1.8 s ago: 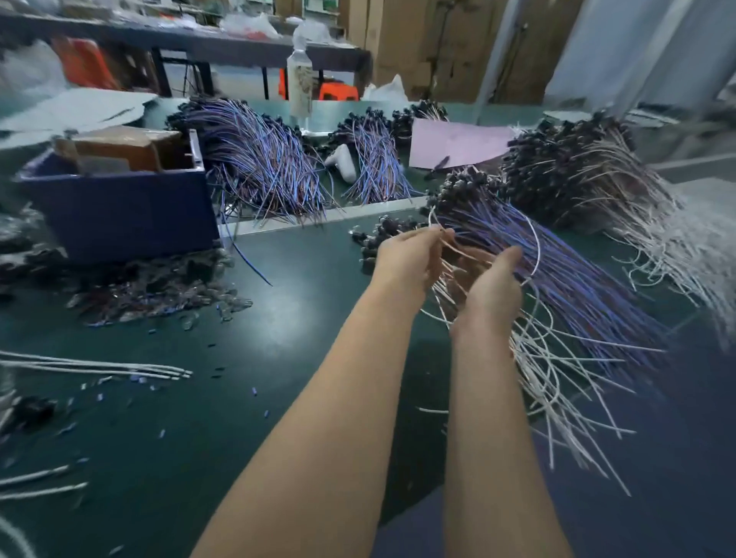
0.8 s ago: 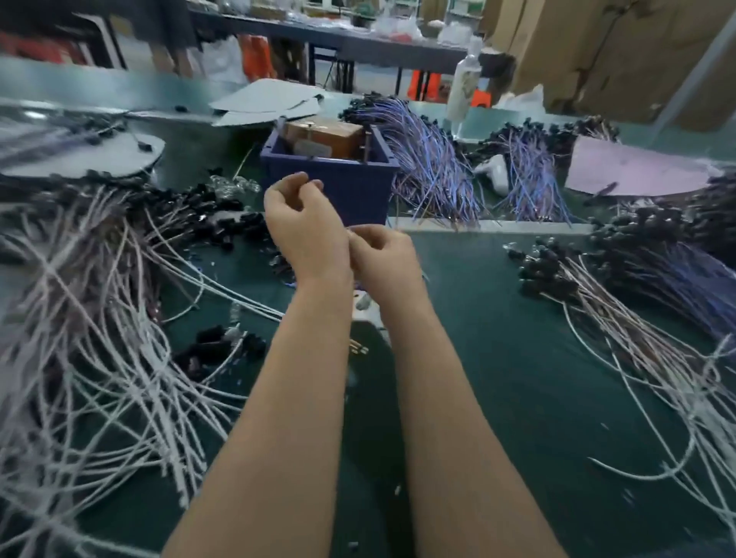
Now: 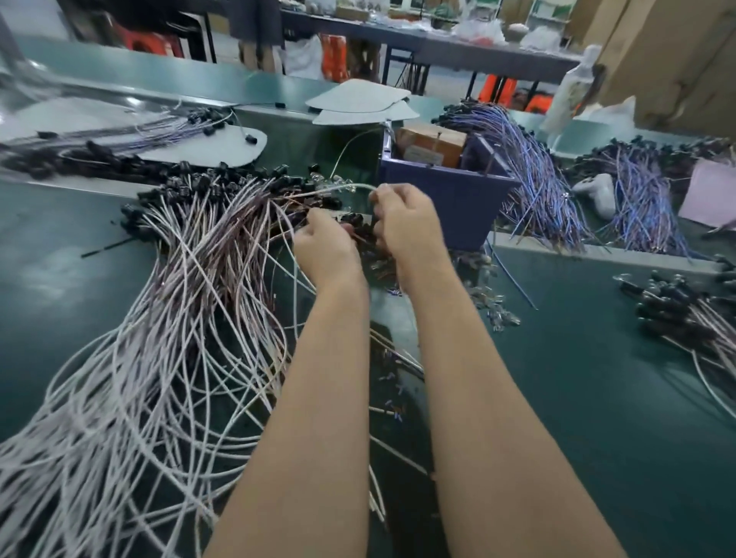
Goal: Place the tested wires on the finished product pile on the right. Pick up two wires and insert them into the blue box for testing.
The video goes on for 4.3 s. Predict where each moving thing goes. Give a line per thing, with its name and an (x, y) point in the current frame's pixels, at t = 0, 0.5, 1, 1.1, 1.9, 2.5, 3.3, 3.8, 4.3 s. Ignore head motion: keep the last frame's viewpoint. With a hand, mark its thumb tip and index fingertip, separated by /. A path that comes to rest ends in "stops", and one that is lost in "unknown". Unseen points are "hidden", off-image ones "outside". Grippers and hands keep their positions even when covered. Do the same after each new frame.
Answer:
white and brown wire pair with bulb socket: (351, 186) (425, 236) (408, 258) (489, 305) stops
white and brown wire pair with bulb socket: hidden hidden hidden hidden (383, 246) (505, 220) (532, 256) (551, 229) (542, 232)
left hand: (318, 216)/(337, 220) (339, 219)/(353, 216) (295, 213)/(311, 204) (306, 208)/(321, 203) (277, 198)/(292, 193) (506, 225)/(521, 232) (468, 266)/(482, 273) (496, 255)/(505, 258) (467, 248)/(483, 270)
right hand: (379, 189)/(365, 200) (485, 245)/(488, 257) (475, 259)/(471, 270) (456, 220)/(447, 226) (422, 200)/(409, 208) (492, 259)/(475, 264) (560, 254)/(543, 258) (498, 252)/(496, 244) (518, 259)/(516, 254)

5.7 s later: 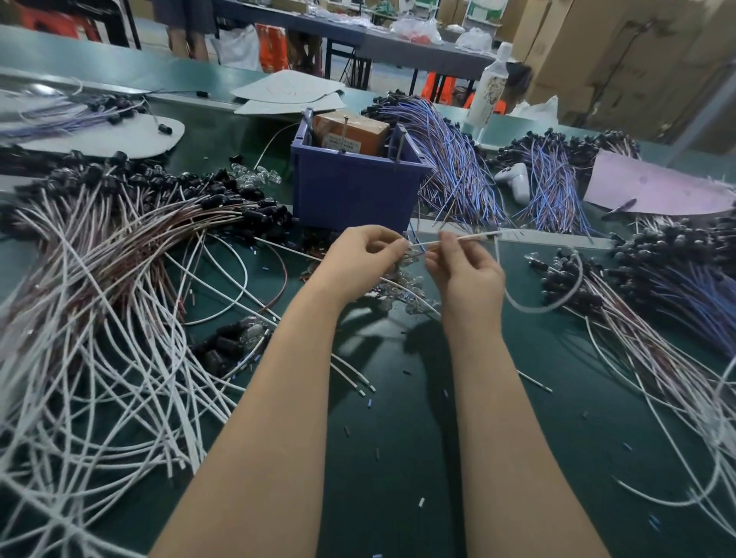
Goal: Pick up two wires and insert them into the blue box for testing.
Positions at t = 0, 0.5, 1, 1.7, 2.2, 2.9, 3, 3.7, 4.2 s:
white and brown wire pair with bulb socket: (495, 239) (531, 238) (518, 245) (529, 253) (511, 244) (515, 260) (513, 259) (384, 203) (443, 280)
left hand: (404, 239)/(408, 241) (384, 245)/(388, 251) (375, 236)/(387, 252) (349, 226)/(358, 238) (412, 248)/(409, 268) (432, 243)/(436, 257) (427, 236)/(433, 251) (367, 179)/(382, 189) (371, 210)/(378, 210)
right hand: (440, 232)/(438, 240) (477, 234)/(464, 238) (447, 237)/(435, 243) (472, 239)/(458, 245) (435, 236)/(428, 244) (430, 236)/(430, 240) (423, 233)/(423, 237) (398, 196)/(388, 205) (387, 210)/(382, 209)

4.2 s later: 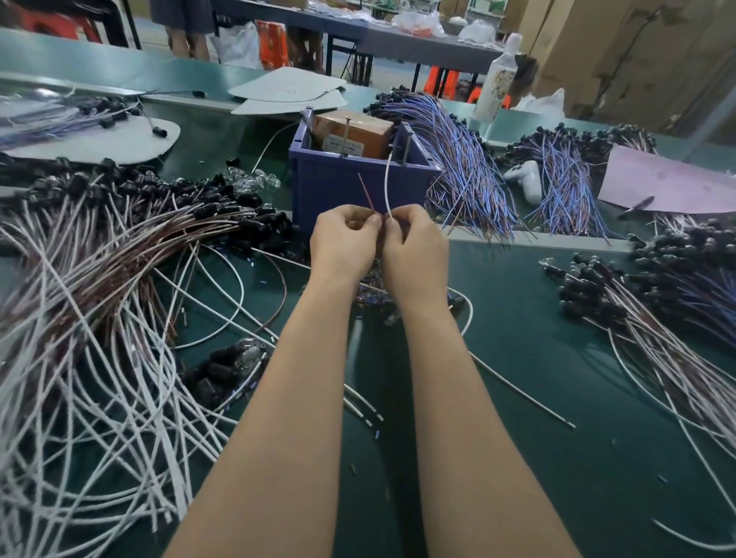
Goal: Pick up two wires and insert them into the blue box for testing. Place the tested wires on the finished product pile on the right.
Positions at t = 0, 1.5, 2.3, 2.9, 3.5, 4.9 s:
white and brown wire pair with bulb socket: (454, 292) (381, 274) (381, 277) (380, 279) (380, 280) outside
left hand: (376, 217)/(383, 218) (337, 178)/(343, 179) (334, 178)/(340, 170) (336, 177)/(342, 169) (339, 181)/(344, 169) (615, 189)/(633, 205)
right hand: (393, 217)/(387, 216) (420, 204)/(421, 185) (413, 212)/(404, 187) (411, 210)/(398, 185) (410, 205)/(396, 184) (723, 332)/(683, 356)

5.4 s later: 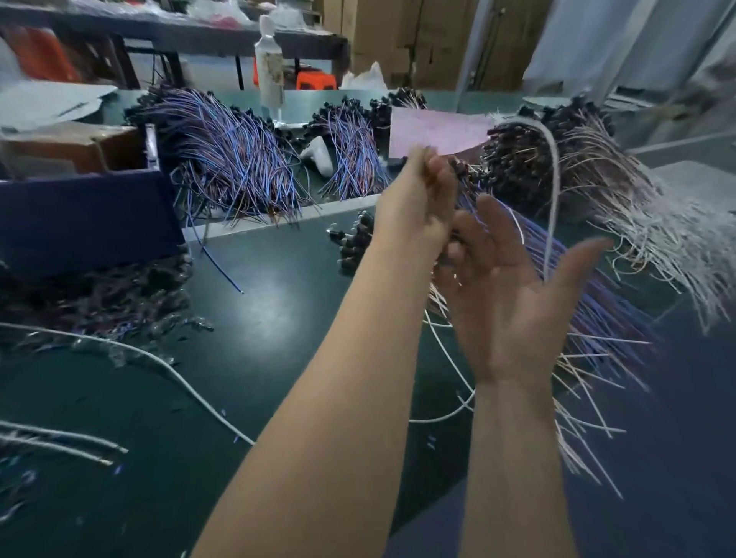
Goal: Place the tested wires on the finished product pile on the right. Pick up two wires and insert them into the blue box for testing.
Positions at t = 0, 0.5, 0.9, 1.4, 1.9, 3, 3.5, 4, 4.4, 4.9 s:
white and brown wire pair with bulb socket: (144, 353) (144, 353) (144, 353) (152, 338) (123, 241) (195, 227) (207, 231) (219, 228) (193, 212) (228, 207)
white and brown wire pair with bulb socket: (550, 155) (434, 262) (389, 252) hidden hidden hidden hidden hidden hidden hidden
left hand: (421, 150)/(433, 160) (367, 238)/(376, 248) (197, 199)/(215, 208) outside (82, 207)/(131, 244) (125, 244)/(149, 263) (123, 247)/(149, 266) (114, 252)/(134, 271) (122, 249)/(144, 262) (131, 250)/(147, 274)
right hand: (574, 233)/(479, 209) (476, 281)/(456, 278) (285, 228)/(272, 218) outside/(8, 326) (127, 144)/(114, 136) (153, 237)/(147, 248) (212, 231)/(206, 234) (198, 231)/(192, 241) (140, 256)/(130, 263) (157, 243)/(149, 254)

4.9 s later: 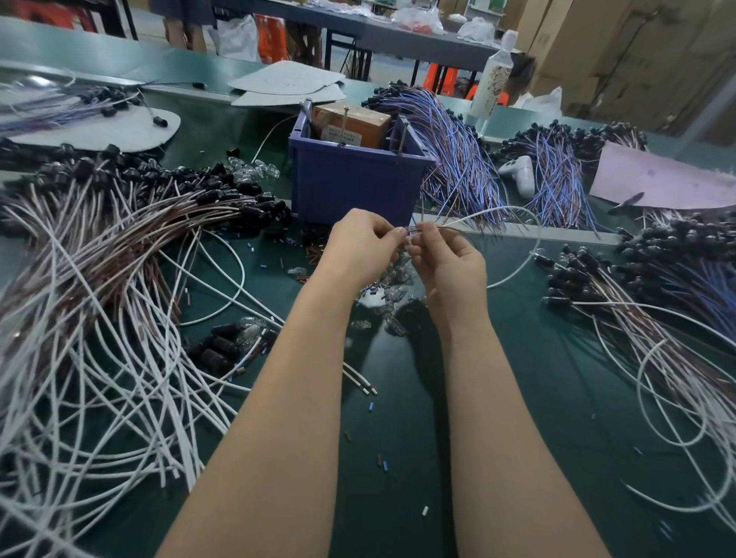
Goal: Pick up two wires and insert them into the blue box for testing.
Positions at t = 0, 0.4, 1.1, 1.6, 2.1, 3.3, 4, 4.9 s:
white and brown wire pair with bulb socket: (495, 209) (513, 234) (503, 212) (398, 220) (370, 335) (394, 329) (397, 328) (427, 282)
left hand: (402, 223)/(405, 247) (401, 221)/(393, 261) (412, 210)/(425, 221) (354, 180)/(371, 185) (366, 200)/(377, 211) (342, 179)/(355, 185) (340, 182)/(350, 187) (364, 223)/(346, 298)
right hand: (423, 224)/(419, 232) (457, 229)/(457, 235) (418, 213)/(411, 215) (415, 163)/(406, 178) (362, 215)/(358, 243) (389, 198)/(386, 182) (386, 200)/(381, 190) (468, 180)/(439, 204)

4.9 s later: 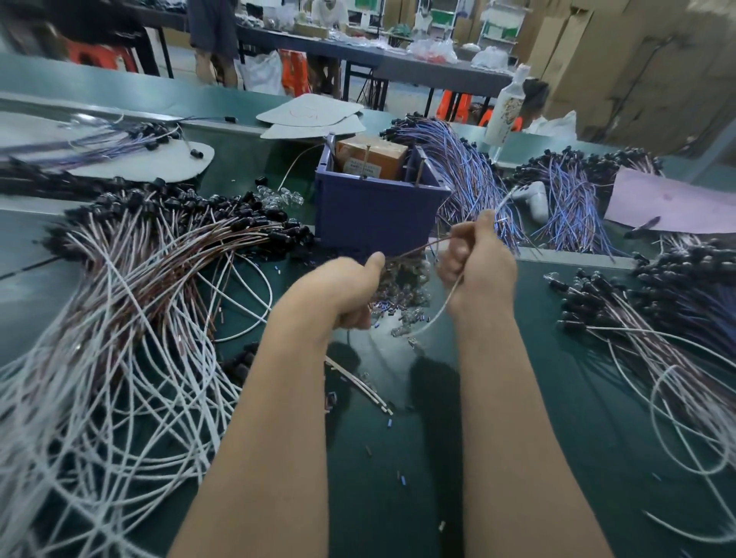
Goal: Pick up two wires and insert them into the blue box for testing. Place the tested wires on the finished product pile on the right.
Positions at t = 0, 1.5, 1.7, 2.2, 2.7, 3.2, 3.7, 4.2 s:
white and brown wire pair with bulb socket: (443, 305) (682, 356) (677, 341) hidden hidden hidden hidden hidden
white and brown wire pair with bulb socket: hidden hidden hidden hidden hidden (246, 249) (262, 248) (298, 273)
left hand: (383, 249)/(366, 319) (612, 321)/(624, 337) (610, 299)/(624, 317) (335, 202)/(345, 198) (163, 220)/(159, 202) (170, 227)/(160, 206) (187, 226)/(183, 202) (201, 236)/(212, 221)
right hand: (481, 210)/(453, 233) (664, 355)/(660, 348) (650, 337)/(640, 328) (451, 236)/(446, 224) (225, 255)/(220, 227) (240, 247)/(242, 253) (267, 262)/(262, 278) (304, 260)/(292, 266)

